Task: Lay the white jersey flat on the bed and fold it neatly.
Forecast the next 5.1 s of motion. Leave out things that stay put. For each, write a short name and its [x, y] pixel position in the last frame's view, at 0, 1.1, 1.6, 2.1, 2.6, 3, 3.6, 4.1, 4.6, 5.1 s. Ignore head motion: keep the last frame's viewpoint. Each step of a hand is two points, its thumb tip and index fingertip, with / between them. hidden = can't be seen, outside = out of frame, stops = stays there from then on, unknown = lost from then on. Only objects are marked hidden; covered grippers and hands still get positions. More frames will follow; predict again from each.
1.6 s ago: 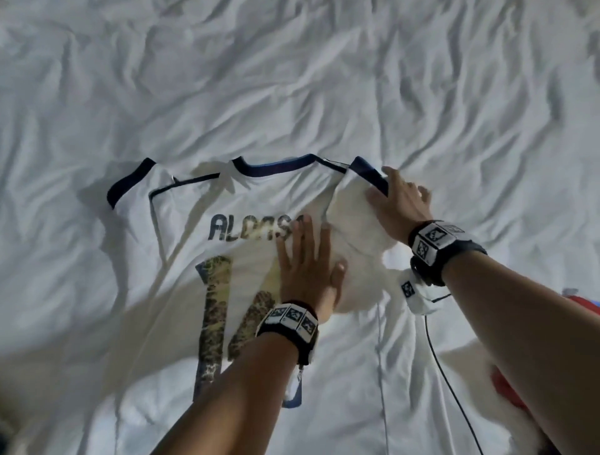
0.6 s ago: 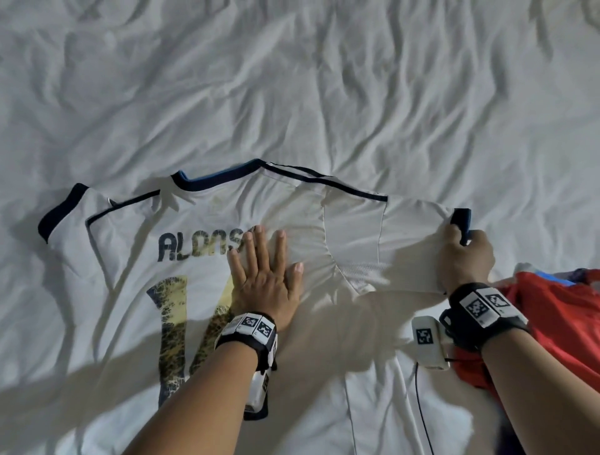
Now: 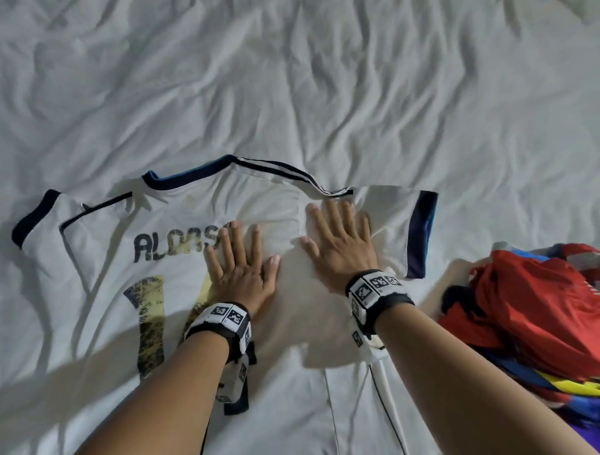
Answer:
white jersey with navy trim: [197, 342] [235, 334] [218, 341] [210, 344] [218, 339] [206, 344] [211, 346] [215, 357] [212, 362] [212, 368]
left hand: [270, 254]/[250, 225] [36, 247]/[28, 253] [2, 288]/[8, 279] outside outside outside [123, 272]/[109, 233] [166, 255]/[157, 215] [191, 333]/[179, 292] [172, 440]/[157, 391]
right hand: [306, 236]/[314, 204] [102, 271]/[110, 231] [97, 262]/[115, 226] [95, 264]/[113, 227] [77, 226]/[83, 220] [67, 233]/[67, 203] [158, 276]/[169, 235] [206, 245]/[215, 208] [197, 336]/[201, 294] [180, 446]/[194, 392]

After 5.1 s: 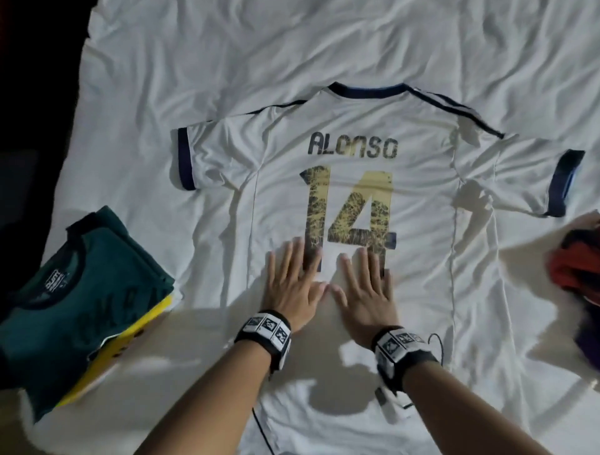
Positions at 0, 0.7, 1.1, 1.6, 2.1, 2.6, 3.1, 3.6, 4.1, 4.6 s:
white jersey with navy trim: [349, 249] [349, 258] [341, 257] [341, 257] [340, 254] [340, 252] [335, 258] [339, 259] [341, 268] [339, 272]
left hand: [324, 282]/[317, 247] [302, 339]/[294, 302] [361, 287]/[353, 275] [486, 210]/[458, 214] [482, 201]/[467, 202] [404, 196]/[406, 188] [383, 208]/[375, 198] [413, 302]/[409, 327] [396, 328]/[392, 336] [403, 359]/[381, 359]
right hand: [337, 283]/[348, 253] [390, 342]/[409, 311] [456, 296]/[465, 279] [499, 146]/[494, 148] [472, 124]/[474, 125] [430, 97]/[431, 102] [435, 189]/[434, 185] [454, 334]/[468, 349] [425, 410]/[421, 396] [410, 438]/[403, 425]

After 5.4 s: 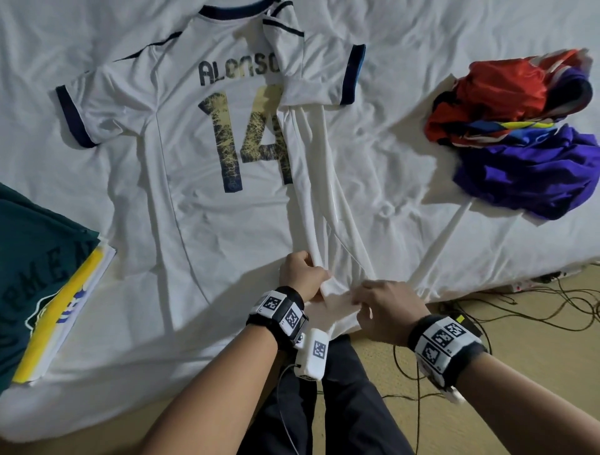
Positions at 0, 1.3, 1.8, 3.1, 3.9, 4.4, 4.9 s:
white jersey with navy trim: [258, 178] [263, 171] [249, 163] [226, 126] [258, 157] [254, 169] [256, 176]
left hand: [332, 276]/[323, 271] [310, 221]/[305, 190] [219, 157]/[208, 146] [202, 113]/[198, 121] [219, 245]/[211, 239] [260, 312]/[243, 283] [236, 276]/[237, 290]
right hand: [366, 305]/[355, 305] [334, 229]/[338, 201] [273, 147]/[277, 120] [164, 1]/[176, 10] [245, 180]/[234, 187] [231, 217]/[259, 200] [254, 223]/[267, 227]

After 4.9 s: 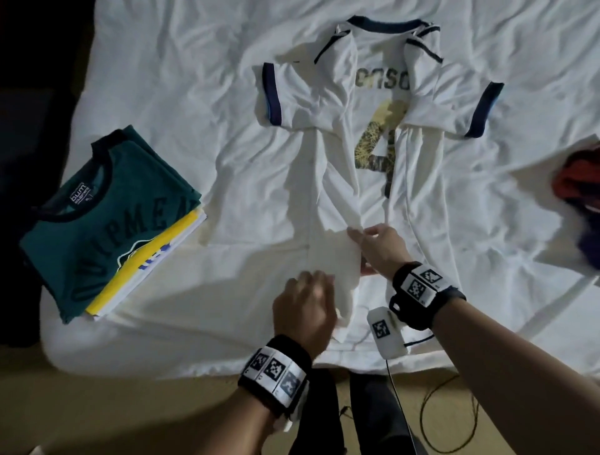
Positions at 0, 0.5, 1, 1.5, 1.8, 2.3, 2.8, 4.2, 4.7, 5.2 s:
white jersey with navy trim: [377, 183] [378, 181] [376, 183] [378, 182] [378, 181] [376, 182] [376, 170] [375, 168] [375, 172] [373, 179]
left hand: [330, 278]/[323, 292] [322, 292]/[305, 301] [306, 338]/[308, 331] [314, 324]/[314, 315] [326, 279]/[307, 259] [323, 213]/[314, 197] [290, 139]/[291, 130] [340, 112]/[327, 123] [338, 91]/[324, 107] [331, 85]/[319, 91]
right hand: [351, 229]/[360, 237] [329, 299]/[350, 282] [334, 301]/[350, 280] [342, 318]/[361, 294] [354, 248]/[364, 257] [355, 175]/[365, 171] [335, 119]/[336, 143] [391, 115]/[409, 108] [389, 138]/[405, 117] [345, 162]/[345, 157]

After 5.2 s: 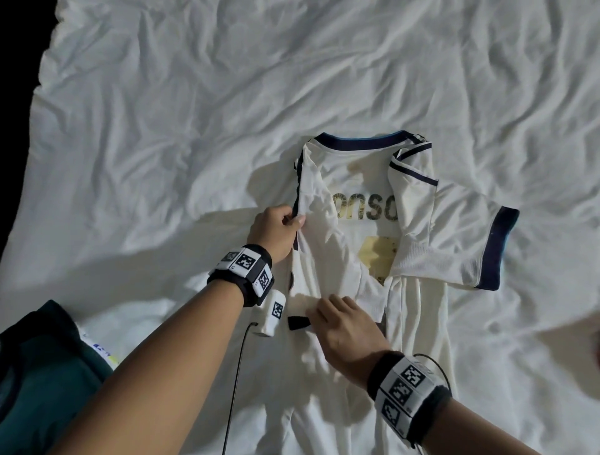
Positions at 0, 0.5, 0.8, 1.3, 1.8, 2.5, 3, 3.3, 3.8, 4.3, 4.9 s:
white jersey with navy trim: [364, 300] [358, 302] [353, 298] [352, 299] [356, 300] [356, 303] [356, 301] [359, 301] [359, 301] [359, 301] [366, 320]
left hand: [301, 216]/[284, 231] [306, 223]/[283, 204] [401, 264]/[406, 256] [402, 251]/[413, 244] [367, 269]/[354, 248] [375, 293]/[363, 240] [393, 295]/[373, 245] [389, 293]/[367, 243] [365, 328]/[352, 283] outside outside
right hand: [321, 324]/[320, 321] [362, 303]/[359, 302] [472, 211]/[463, 197] [484, 200]/[483, 212] [432, 269]/[428, 287] [428, 183]/[435, 190] [429, 154]/[433, 172] [418, 211]/[432, 176] [441, 347]/[410, 296] outside outside

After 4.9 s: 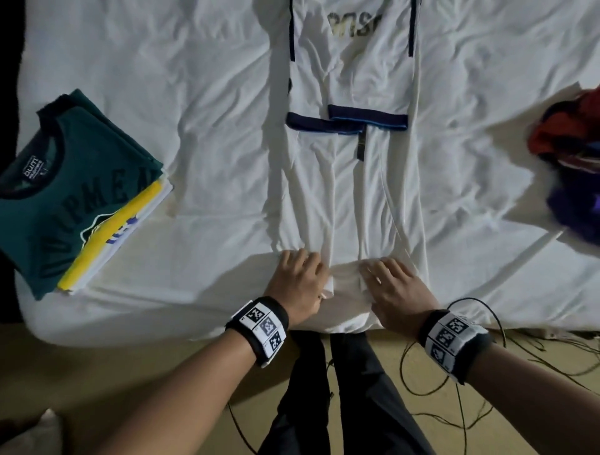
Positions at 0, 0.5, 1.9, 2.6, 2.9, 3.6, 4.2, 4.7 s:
white jersey with navy trim: [352, 141] [348, 114] [352, 91] [355, 82] [355, 82] [355, 82] [357, 125] [354, 95]
left hand: [312, 299]/[311, 281] [309, 167]/[300, 166] [294, 101]/[292, 92] [337, 127]/[327, 90] [320, 130]/[308, 96] [305, 201]/[310, 166] [294, 215]/[308, 209] [307, 70]/[312, 73]
right hand: [376, 297]/[369, 270] [409, 177]/[403, 178] [409, 88]/[409, 101] [359, 125]/[370, 92] [372, 135]/[380, 104] [382, 200]/[382, 160] [423, 249]/[398, 223] [424, 81]/[420, 79]

